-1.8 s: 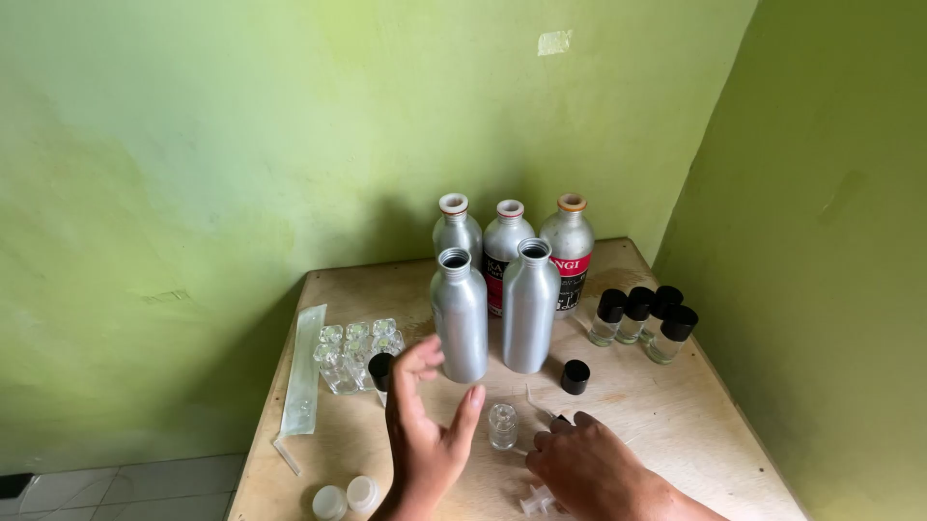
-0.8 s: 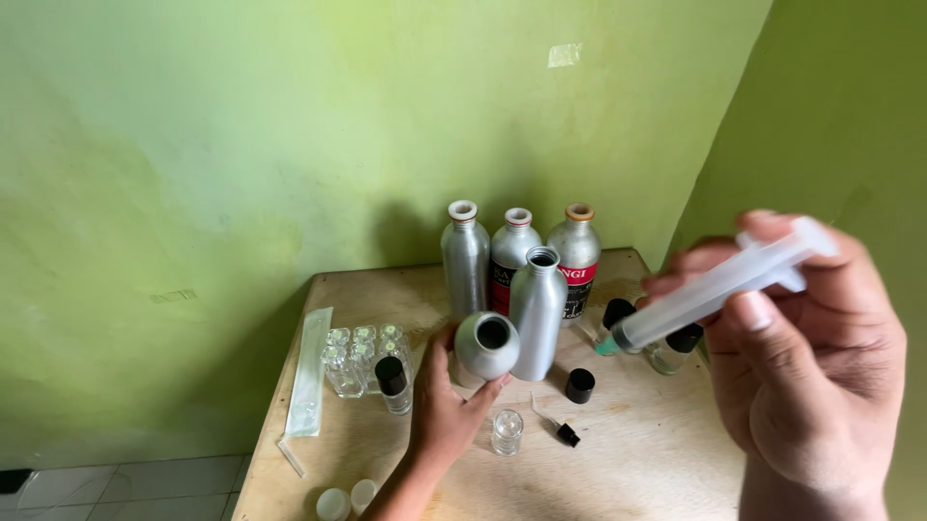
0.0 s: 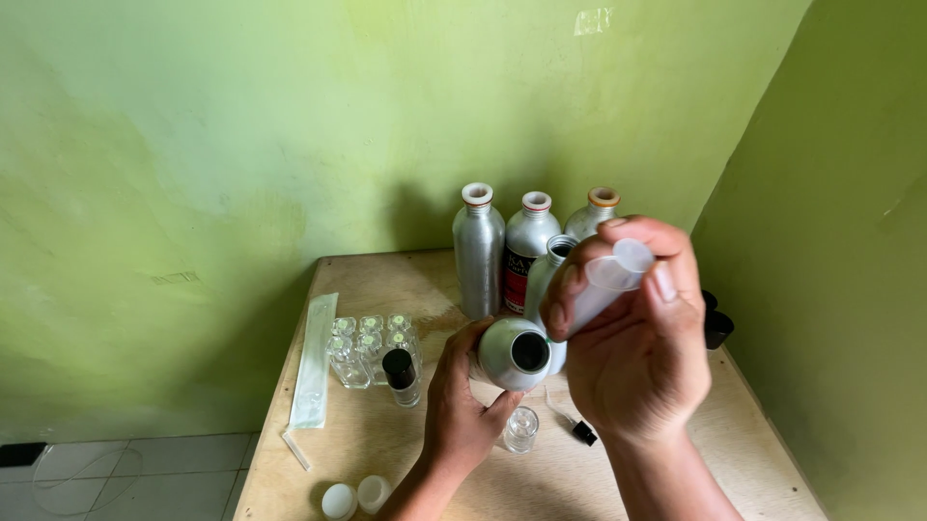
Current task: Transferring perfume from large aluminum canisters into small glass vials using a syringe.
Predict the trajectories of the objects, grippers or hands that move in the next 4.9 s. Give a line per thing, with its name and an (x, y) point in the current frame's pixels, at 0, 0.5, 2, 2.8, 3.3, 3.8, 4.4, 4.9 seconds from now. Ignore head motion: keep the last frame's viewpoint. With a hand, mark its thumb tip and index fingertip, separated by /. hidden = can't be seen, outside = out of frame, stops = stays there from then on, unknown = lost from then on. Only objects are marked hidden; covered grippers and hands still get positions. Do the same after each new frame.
plain silver aluminum bottle: (511, 355) (505, 352) (503, 331) (512, 330) (516, 334) (529, 334) (543, 337) (534, 334)
plastic syringe with green needle hub: (597, 289) (548, 305) (520, 299) (520, 310) (524, 311) (552, 307) (568, 311) (560, 307)
left hand: (523, 383)/(490, 324) (524, 378)/(486, 322) (537, 320)/(512, 276) (532, 308)/(532, 299) (527, 303)/(526, 283) (561, 318)/(559, 303) (577, 325)/(578, 308) (562, 317)/(561, 301)
right hand: (655, 282)/(612, 240) (585, 279)/(547, 271) (525, 302)/(522, 294) (522, 290)/(552, 309) (521, 279)/(553, 298) (547, 299)/(597, 326) (573, 314)/(598, 327) (560, 300)/(594, 314)

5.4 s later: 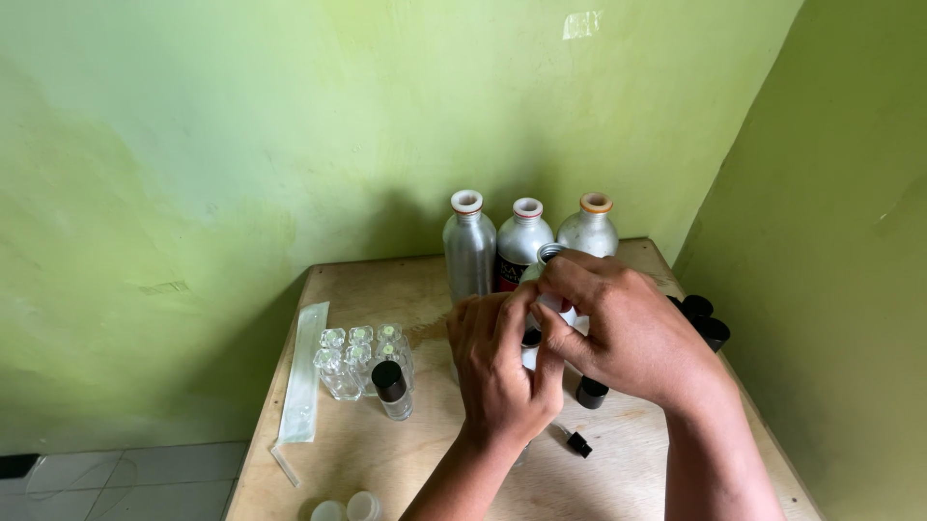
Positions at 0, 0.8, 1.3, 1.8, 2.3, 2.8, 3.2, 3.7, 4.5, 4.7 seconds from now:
plastic syringe with green needle hub: (542, 310) (546, 309) (542, 317) (543, 317) (548, 312) (563, 312) (573, 310) (557, 302) (635, 265) (627, 271)
left hand: (553, 328)/(543, 292) (555, 331)/(546, 300) (551, 326)/(545, 307) (554, 333)/(550, 303) (556, 331)/(548, 306) (558, 336)/(553, 308) (558, 336)/(552, 316) (560, 325)/(545, 279) (541, 330)/(501, 269) (546, 330)/(508, 269)
right hand: (543, 308)/(558, 311) (551, 313)/(561, 316) (546, 301)/(574, 309) (550, 292)/(592, 313) (567, 274)/(614, 307) (586, 272)/(632, 306) (605, 263)/(655, 301) (589, 262)/(614, 287) (736, 208)/(727, 247) (719, 213)/(720, 257)

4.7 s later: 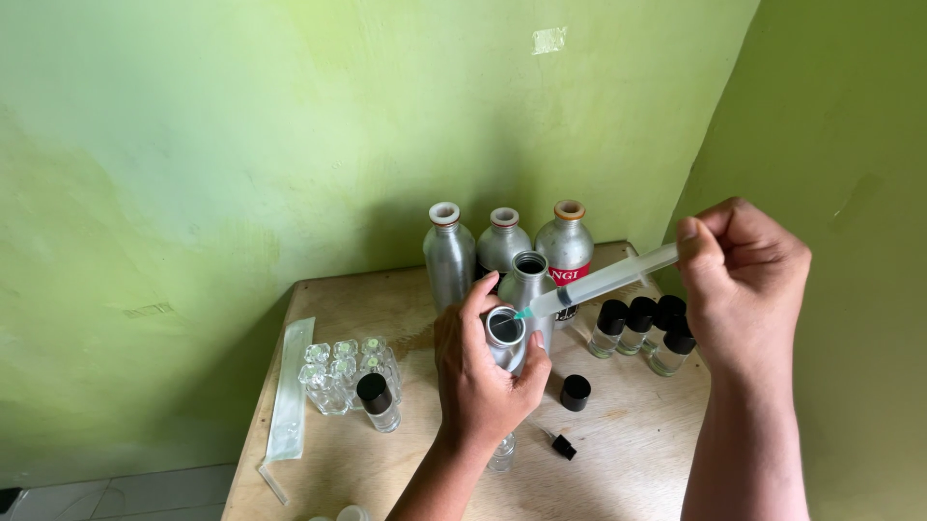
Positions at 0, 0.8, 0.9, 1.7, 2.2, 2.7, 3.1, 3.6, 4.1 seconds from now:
plain silver aluminum bottle: (500, 342) (502, 351) (500, 350) (504, 355) stops
plastic syringe with green needle hub: (605, 279) (519, 312) (518, 313) (525, 329) (537, 327) (551, 324) (550, 324) (536, 325) (535, 315)
left hand: (530, 338)/(492, 280) (533, 347)/(512, 283) (532, 330)/(515, 293) (534, 331)/(529, 316) (540, 339)/(536, 316) (543, 341)/(540, 322) (541, 339)/(539, 317) (546, 342)/(532, 313) (531, 331)/(523, 332)
right hand: (687, 223)/(690, 264) (518, 291)/(547, 304) (515, 291)/(541, 307) (543, 286)/(578, 307) (556, 282)/(599, 315) (587, 276)/(625, 311) (590, 275)/(627, 313) (549, 281)/(590, 309) (508, 310)/(564, 324)

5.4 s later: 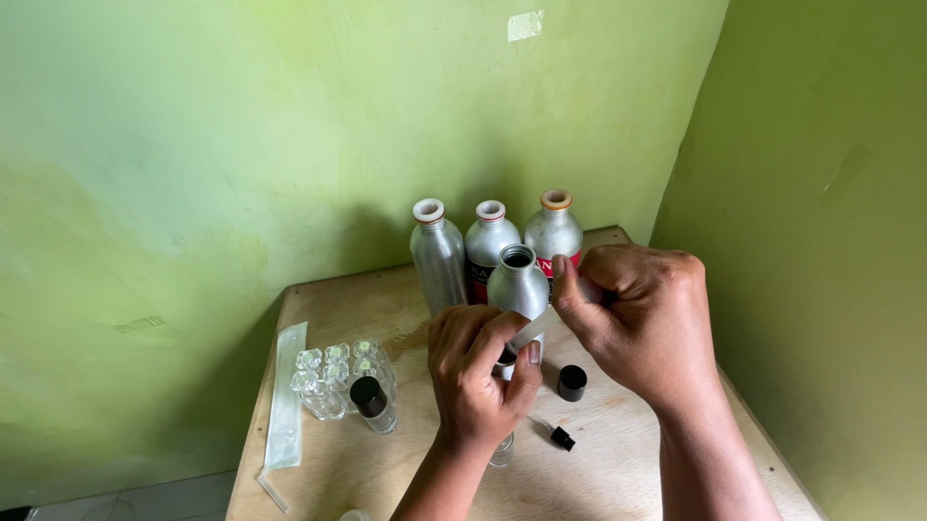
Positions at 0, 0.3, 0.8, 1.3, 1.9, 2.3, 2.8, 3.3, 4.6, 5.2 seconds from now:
plain silver aluminum bottle: (498, 366) (497, 366) (496, 364) (494, 352) (466, 331) (446, 317) (431, 340) stops
plastic syringe with green needle hub: (540, 323) (544, 321) (531, 325) (551, 303) (610, 262) (662, 237) (659, 239) (498, 306) (565, 340) (572, 312)
left hand: (529, 341)/(525, 325) (528, 344)/(525, 326) (526, 338)/(522, 320) (526, 345)/(487, 286) (488, 315)/(438, 269) (463, 301)/(406, 251) (456, 316)/(399, 267) (397, 349)/(431, 292) (457, 476)/(441, 421) (467, 475)/(454, 418)
right hand: (560, 255)/(622, 317) (564, 255)/(627, 315) (535, 274)/(599, 317) (572, 240)/(601, 298) (740, 187)/(738, 276) (809, 178)/(809, 262) (750, 172)/(770, 227) (681, 233)/(622, 262) (661, 279)/(559, 334) (576, 277)/(599, 219)

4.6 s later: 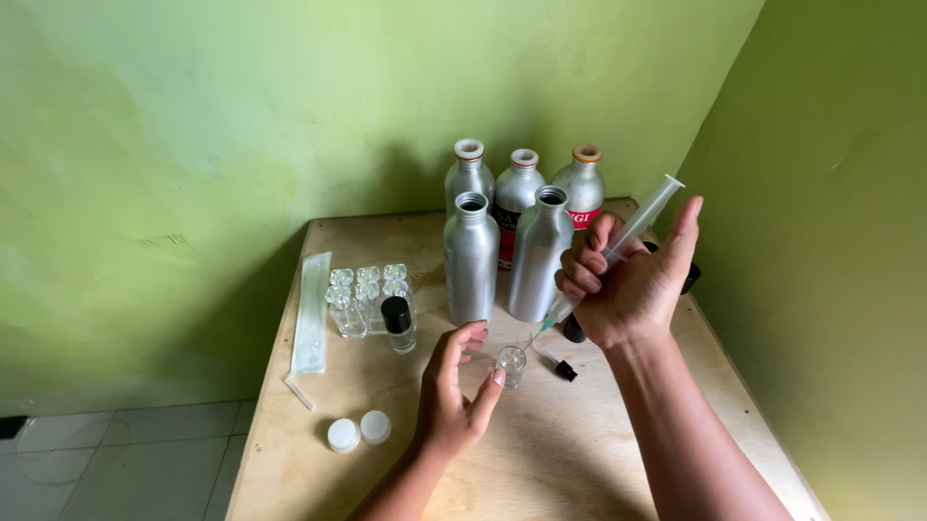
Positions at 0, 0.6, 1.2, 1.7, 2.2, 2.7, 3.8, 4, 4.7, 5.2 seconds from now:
plastic syringe with green needle hub: (611, 252) (614, 237) (598, 254) (582, 262) (576, 271) stops
left hand: (499, 371)/(485, 330) (499, 382)/(492, 333) (513, 392)/(503, 358) (519, 386)/(502, 353) (515, 384)/(502, 354) (515, 384)/(502, 354) (509, 389)/(503, 354) (510, 389)/(501, 356) (516, 392)/(504, 355) (523, 396)/(507, 354)
right hand: (699, 202)/(607, 248) (623, 206)/(647, 160) (681, 189)/(610, 245) (641, 196)/(587, 251) (625, 195)/(601, 255) (627, 202)/(604, 259) (634, 205)/(610, 257) (635, 206)/(611, 256) (627, 210)/(605, 259) (624, 211)/(603, 259)

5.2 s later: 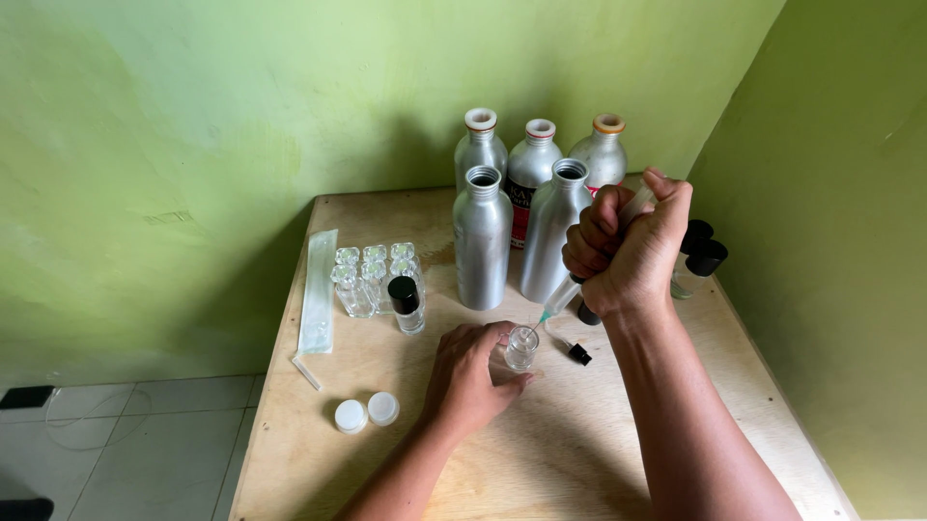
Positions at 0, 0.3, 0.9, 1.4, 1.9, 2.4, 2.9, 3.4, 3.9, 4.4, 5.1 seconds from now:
plastic syringe with green needle hub: (597, 250) (595, 249) (590, 252) (593, 252) (602, 251) (601, 250) (598, 250) (595, 252) (597, 251) (606, 250) (621, 242)
left hand: (531, 378)/(515, 334) (516, 372)/(515, 333) (516, 372)/(515, 329) (517, 372)/(515, 328) (525, 371)/(519, 314) stops
right hand: (648, 177)/(622, 232) (645, 167)/(616, 223) (639, 170)/(614, 225) (639, 169)/(615, 224) (645, 171)/(619, 219) (644, 168)/(621, 217) (635, 171)/(616, 217) (630, 177)/(613, 222) (633, 176)/(616, 217) (657, 177)/(637, 215) (680, 168)/(656, 209)

